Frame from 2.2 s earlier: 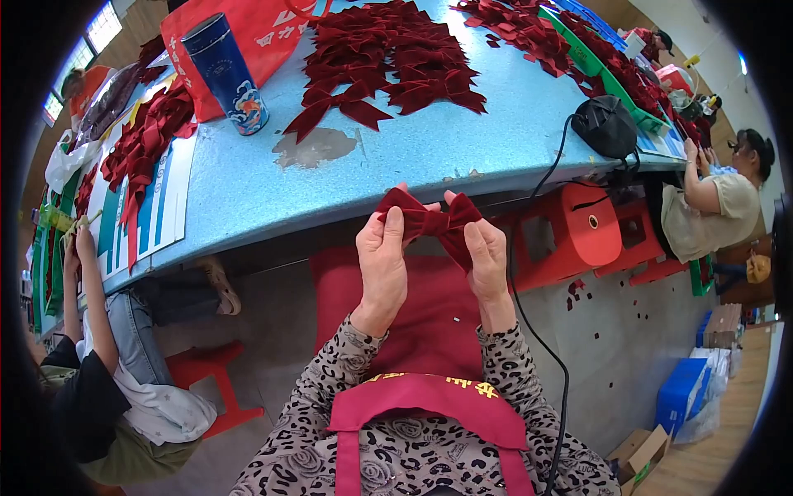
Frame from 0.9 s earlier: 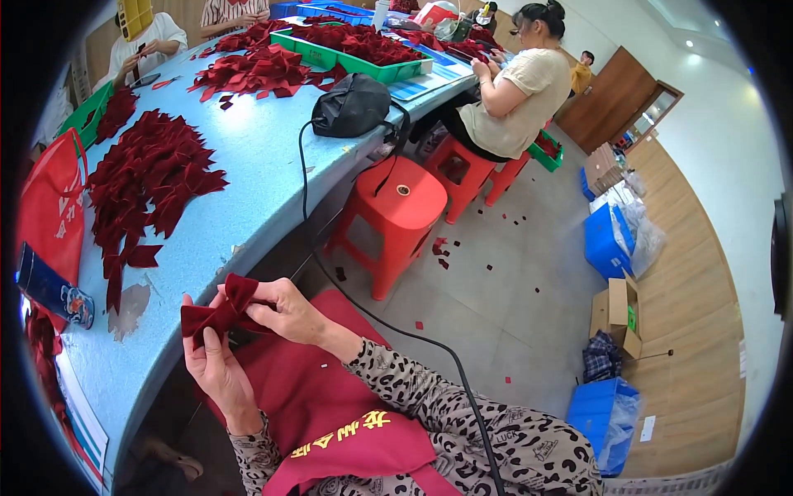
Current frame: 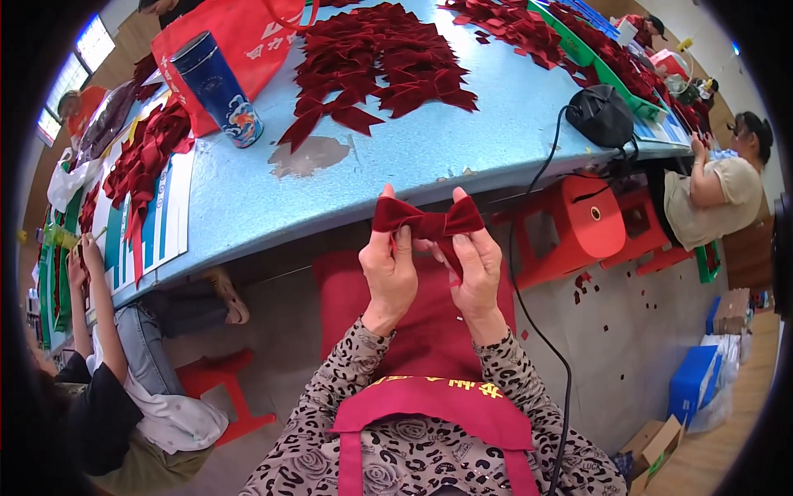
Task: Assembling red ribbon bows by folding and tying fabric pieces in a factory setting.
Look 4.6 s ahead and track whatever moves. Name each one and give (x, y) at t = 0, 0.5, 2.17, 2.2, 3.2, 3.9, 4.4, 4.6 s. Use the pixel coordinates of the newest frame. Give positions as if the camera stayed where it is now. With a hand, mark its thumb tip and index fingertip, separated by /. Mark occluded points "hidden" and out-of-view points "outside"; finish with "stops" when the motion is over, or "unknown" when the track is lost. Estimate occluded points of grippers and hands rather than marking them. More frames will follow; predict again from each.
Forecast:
dark red velvet ribbon bow: (430, 223) (356, 258) (374, 267) (375, 266) (378, 247) (404, 267) (436, 254) (438, 244)
left hand: (407, 226)/(389, 188) (330, 260)/(304, 219) (336, 264)/(328, 224) (338, 262)/(329, 223) (360, 260)/(356, 221) (310, 257)/(324, 245) (431, 259)/(434, 250) (431, 244)/(434, 237)
right hand: (455, 236)/(457, 195) (398, 265)/(390, 215) (423, 275)/(426, 246) (424, 275)/(428, 241) (419, 248)/(397, 212) (439, 266)/(410, 226) (448, 241)/(430, 235) (459, 220)/(453, 218)

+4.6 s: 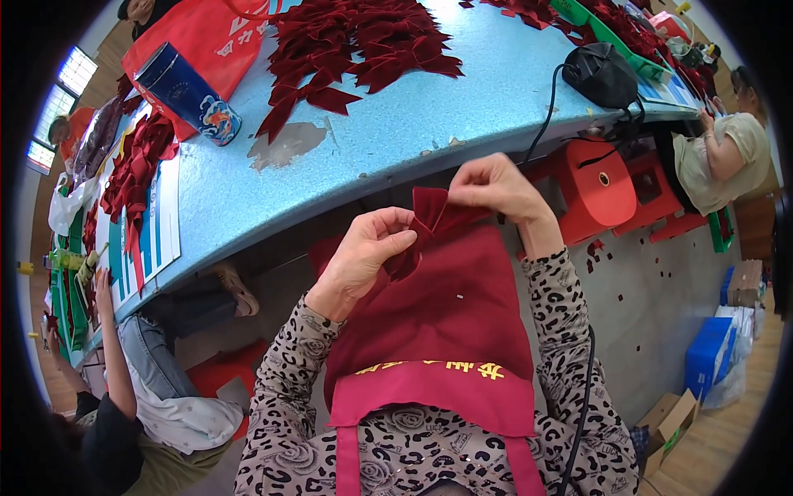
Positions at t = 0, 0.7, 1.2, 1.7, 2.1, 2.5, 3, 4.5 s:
dark red velvet ribbon bow: (425, 229) (436, 206) (430, 226) (426, 214) (425, 219) (401, 222) (397, 220) (384, 277)
left hand: (414, 231)/(420, 221) (421, 206)/(426, 195) (418, 229)/(421, 213) (418, 224)/(417, 203) (419, 234)/(416, 206) (395, 234)/(387, 203) (391, 227)/(380, 199) (383, 266)/(382, 251)
right hand: (456, 199)/(449, 196) (456, 212)/(457, 203) (446, 232)/(453, 228) (460, 214)/(460, 210) (438, 222)/(437, 208) (409, 230)/(416, 213) (410, 234)/(411, 222) (407, 253)/(411, 249)

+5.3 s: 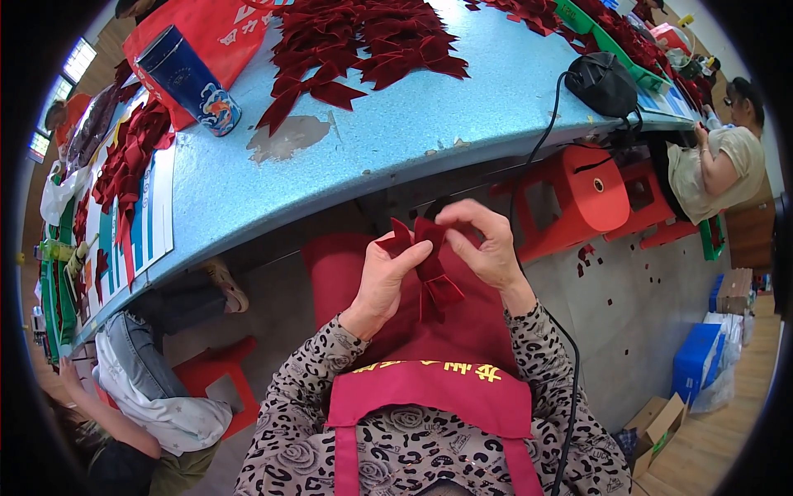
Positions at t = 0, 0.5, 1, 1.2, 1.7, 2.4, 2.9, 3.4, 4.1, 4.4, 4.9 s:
dark red velvet ribbon bow: (428, 263) (435, 249) (420, 246) (413, 247) (407, 240) (405, 254) (394, 256) (391, 252) (372, 246) (369, 252) (400, 255)
left hand: (427, 244)/(427, 237) (410, 230)/(414, 224) (403, 236)/(402, 228) (396, 237)/(396, 228) (384, 232)/(395, 231) (394, 251)/(397, 249) (384, 255)/(388, 252) (381, 256)/(383, 251) (347, 241)/(354, 238) (360, 250)/(360, 240) (390, 261)/(388, 246)
right hand: (452, 229)/(449, 214) (440, 221)/(438, 208) (420, 228)/(414, 220) (413, 229)/(406, 222) (417, 241)/(410, 228) (408, 249)/(406, 239) (400, 261)/(403, 252) (396, 251)/(400, 251) (381, 250)/(387, 250) (387, 251)/(391, 237) (418, 258)/(422, 251)

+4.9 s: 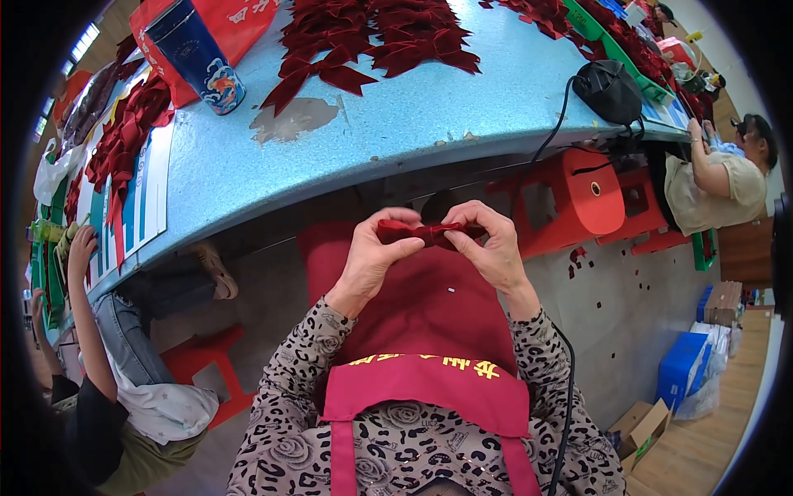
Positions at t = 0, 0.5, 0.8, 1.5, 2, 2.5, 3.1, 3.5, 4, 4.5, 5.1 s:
dark red velvet ribbon bow: (430, 233) (425, 231) (433, 238) (442, 248) (454, 257) (459, 240) (461, 243) (456, 239) (453, 235) (441, 237) (474, 243)
left hand: (419, 240)/(416, 223) (415, 238)/(409, 225) (423, 248)/(421, 239) (428, 261)/(430, 258) (435, 267)/(439, 270) (445, 249)/(439, 241) (456, 251)/(457, 241) (449, 242)/(448, 231) (441, 237)/(439, 223) (433, 237)/(430, 233) (458, 235)/(463, 237)
right hand: (450, 238)/(455, 230) (461, 244)/(470, 230) (463, 246)/(466, 235) (463, 250)/(462, 241) (458, 248)/(455, 261) (490, 240)/(492, 236) (472, 229)/(471, 225) (465, 240)/(462, 234) (471, 235)/(472, 229) (488, 231)/(484, 216) (494, 252)/(496, 244)

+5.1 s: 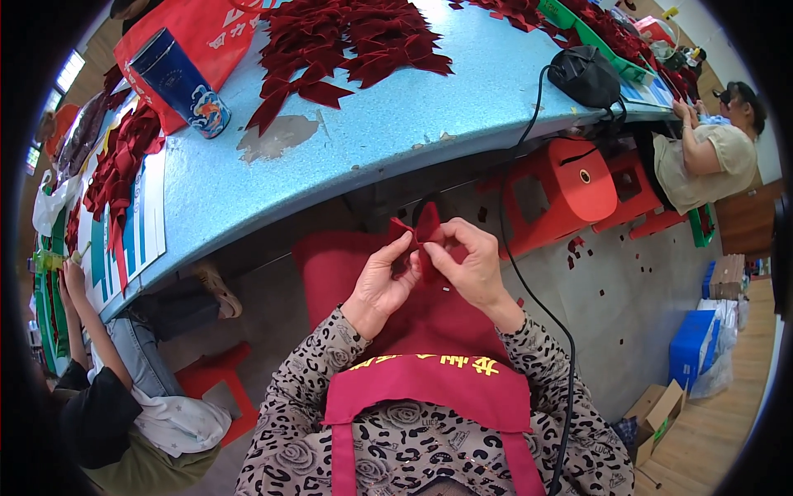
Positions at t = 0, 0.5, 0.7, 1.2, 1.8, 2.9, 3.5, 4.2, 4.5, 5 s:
dark red velvet ribbon bow: (418, 239) (460, 222) (468, 217) (435, 216) (381, 246) (317, 291) (322, 291) (313, 287) (319, 287) (338, 278)
left hand: (404, 234)/(410, 236) (447, 218)/(455, 216) (458, 215)/(464, 212) (428, 217)/(425, 210) (379, 253)/(377, 241) (283, 290)/(292, 285) (285, 294)/(293, 288) (276, 282)/(286, 282) (282, 278)/(292, 275) (309, 273)/(316, 262)
right hand: (433, 245)/(435, 238) (480, 221)/(487, 214) (490, 219)/(496, 212) (458, 210)/(460, 212) (395, 236)/(395, 242) (340, 271)/(332, 277) (342, 271)/(333, 278) (332, 269)/(325, 276) (337, 266)/(331, 273) (358, 258)/(355, 267)

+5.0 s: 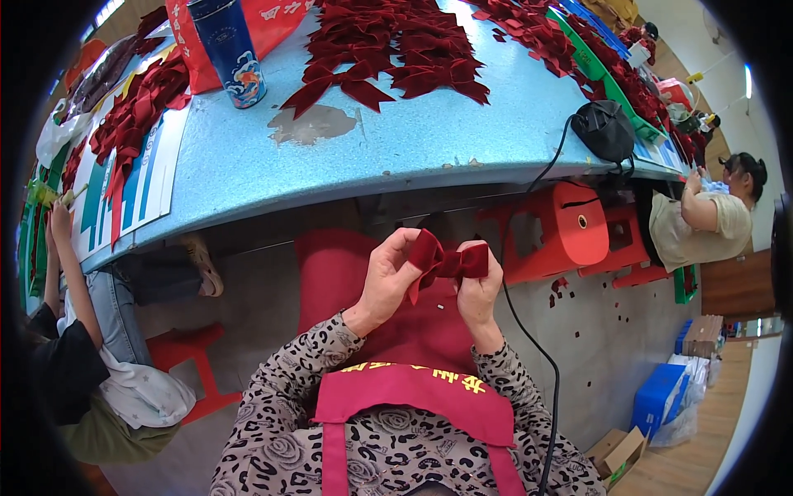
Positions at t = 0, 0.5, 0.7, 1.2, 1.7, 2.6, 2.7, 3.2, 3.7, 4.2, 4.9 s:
dark red velvet ribbon bow: (447, 263) (459, 263) (476, 257) (535, 274) (568, 285) (554, 247) (549, 245) (523, 242) (510, 242) (497, 245) (484, 246)
left hand: (425, 253)/(431, 244) (446, 249)/(450, 243) (467, 251)/(469, 247) (540, 245)/(542, 257) (574, 257)/(570, 265) (556, 221)/(557, 232) (550, 222)/(554, 230) (523, 223)/(526, 231) (505, 221)/(509, 230) (490, 230)/(493, 235) (482, 239)/(480, 236)
right hand: (468, 249)/(458, 257) (473, 245)/(465, 254) (488, 242)/(480, 251) (552, 255)/(553, 258) (578, 270)/(580, 272) (560, 247)/(565, 237) (552, 248)/(558, 240) (528, 243)/(538, 235) (517, 242)/(521, 237) (502, 242)/(507, 238) (491, 243)/(496, 243)

